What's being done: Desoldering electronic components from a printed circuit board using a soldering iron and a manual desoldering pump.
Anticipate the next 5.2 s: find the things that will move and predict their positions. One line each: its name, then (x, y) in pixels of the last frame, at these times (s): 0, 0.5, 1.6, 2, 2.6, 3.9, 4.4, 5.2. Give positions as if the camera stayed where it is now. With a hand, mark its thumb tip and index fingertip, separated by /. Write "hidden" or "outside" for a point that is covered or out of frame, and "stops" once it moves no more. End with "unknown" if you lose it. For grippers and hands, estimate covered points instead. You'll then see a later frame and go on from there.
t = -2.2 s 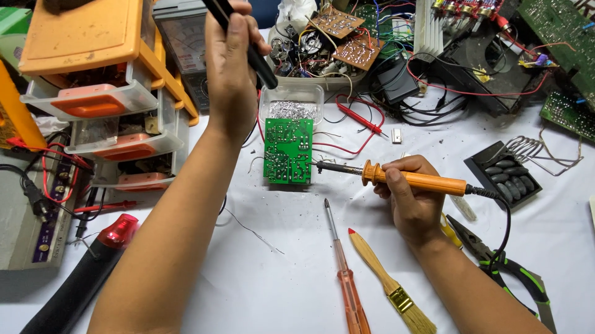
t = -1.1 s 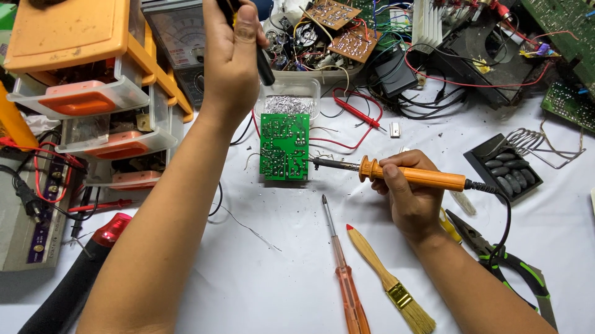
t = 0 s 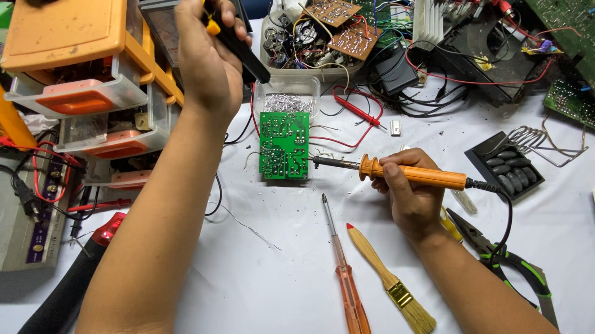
black and yellow desoldering pump: (228, 30) (238, 27) (241, 37) (241, 25) (241, 25) (170, 68) (229, 44) (201, 51)
left hand: outside/(218, 14) (245, 9)/outside (220, 0)/(242, 20) (249, 12)/(251, 3) (251, 10)/outside (70, 59)/(186, 63) (213, 33)/(233, 33) (227, 56)/(208, 38)

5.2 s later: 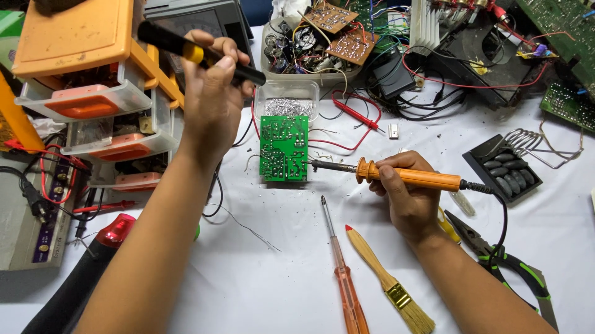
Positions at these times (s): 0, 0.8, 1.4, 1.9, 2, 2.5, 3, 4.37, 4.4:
black and yellow desoldering pump: (205, 58) (238, 130) (214, 154) (216, 153) (217, 153) (219, 153) (219, 156) (223, 146) (217, 143)
orange-handled soldering iron: (394, 173) (391, 176) (384, 179) (385, 179) (386, 179) (386, 178) (386, 179) (407, 173) (407, 172)
left hand: (230, 62)/(211, 45) (250, 151)/(255, 128) (226, 159)/(228, 140) (231, 159)/(232, 145) (232, 159)/(234, 145) (233, 159)/(236, 147) (234, 164)/(236, 148) (242, 151)/(240, 137) (236, 148)/(234, 133)
right hand: (385, 167)/(381, 170) (385, 171)/(383, 169) (378, 174)/(374, 174) (380, 175)/(375, 174) (380, 174)/(375, 173) (379, 174)/(376, 175) (380, 174)/(377, 175) (403, 164)/(400, 167) (403, 164)/(400, 167)

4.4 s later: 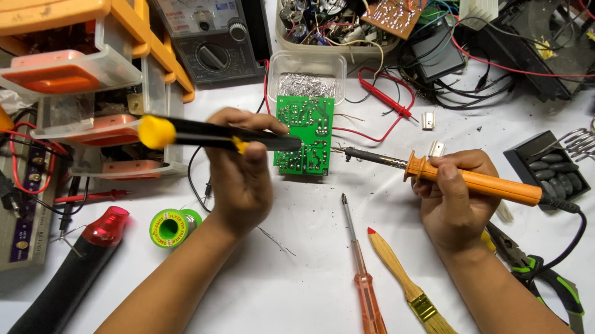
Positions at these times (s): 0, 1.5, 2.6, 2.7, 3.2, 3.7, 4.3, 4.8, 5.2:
black and yellow desoldering pump: (231, 138) outside (234, 115) (235, 128) (254, 134) (257, 135) (252, 139) (249, 142) (246, 141)
orange-handled soldering iron: (450, 175) (444, 176) (427, 180) stops
left hand: (256, 148)/(250, 123) outside/(297, 0) (245, 136)/(251, 98) (247, 146)/(251, 113) (279, 153)/(278, 127) (286, 150)/(282, 128) (276, 157)/(275, 128) (277, 158)/(271, 120) (270, 157)/(267, 114)
right hand: (447, 166)/(440, 168) (439, 165)/(430, 170) (420, 173)/(410, 171) stops

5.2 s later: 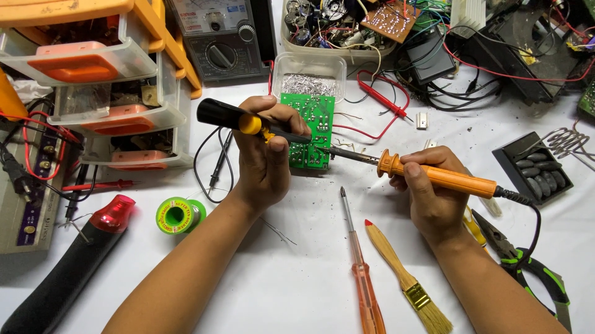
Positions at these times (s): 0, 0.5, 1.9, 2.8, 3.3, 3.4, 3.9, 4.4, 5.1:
black and yellow desoldering pump: (255, 125) (259, 128) (271, 130) (281, 123) (245, 93) (235, 69) outside outside outside
orange-handled soldering iron: (419, 172) (418, 172) (418, 172) (430, 171) (446, 166) (443, 165) (441, 164) (436, 164) (436, 164)
left hand: (277, 141)/(274, 102) (279, 145)/(275, 99) (295, 146)/(294, 104) (305, 141)/(309, 116) (258, 105)/(249, 64) (247, 75)/(232, 34) outside outside outside
right hand: (414, 165)/(406, 165) (414, 165)/(406, 163) (414, 164)/(406, 163) (424, 162)/(418, 163) (443, 155)/(438, 159) (442, 154)/(436, 158) (438, 155)/(430, 157) (435, 153)/(423, 155) (437, 153)/(425, 155)

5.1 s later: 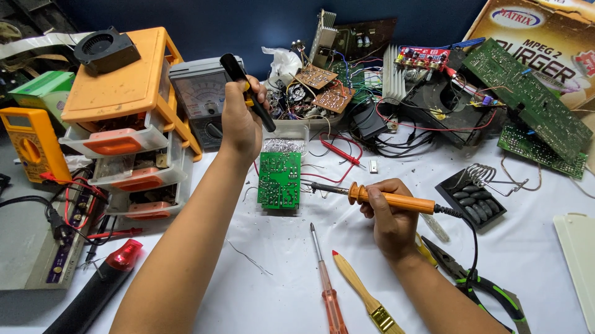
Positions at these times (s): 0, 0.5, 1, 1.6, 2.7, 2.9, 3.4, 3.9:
black and yellow desoldering pump: (248, 93) (188, 116) (210, 141) (211, 147) (211, 149) (192, 148) (164, 143) (180, 136)
orange-handled soldering iron: (377, 198) (375, 196) (340, 167) (309, 171) (314, 167) (318, 146) (293, 125) (318, 146)
left hand: (242, 78)/(255, 88) (149, 101)/(179, 108) (174, 128)/(195, 129) (181, 138)/(192, 131) (181, 140)/(191, 135) (159, 140)/(170, 134) (111, 136)/(146, 131) (93, 129)/(172, 141)
right hand: (376, 189)/(370, 192) (369, 191)/(364, 189) (305, 188)/(325, 172) (286, 192)/(293, 180) (290, 183)/(297, 175) (294, 159)/(300, 153) (280, 129)/(270, 125) (302, 159)/(306, 153)

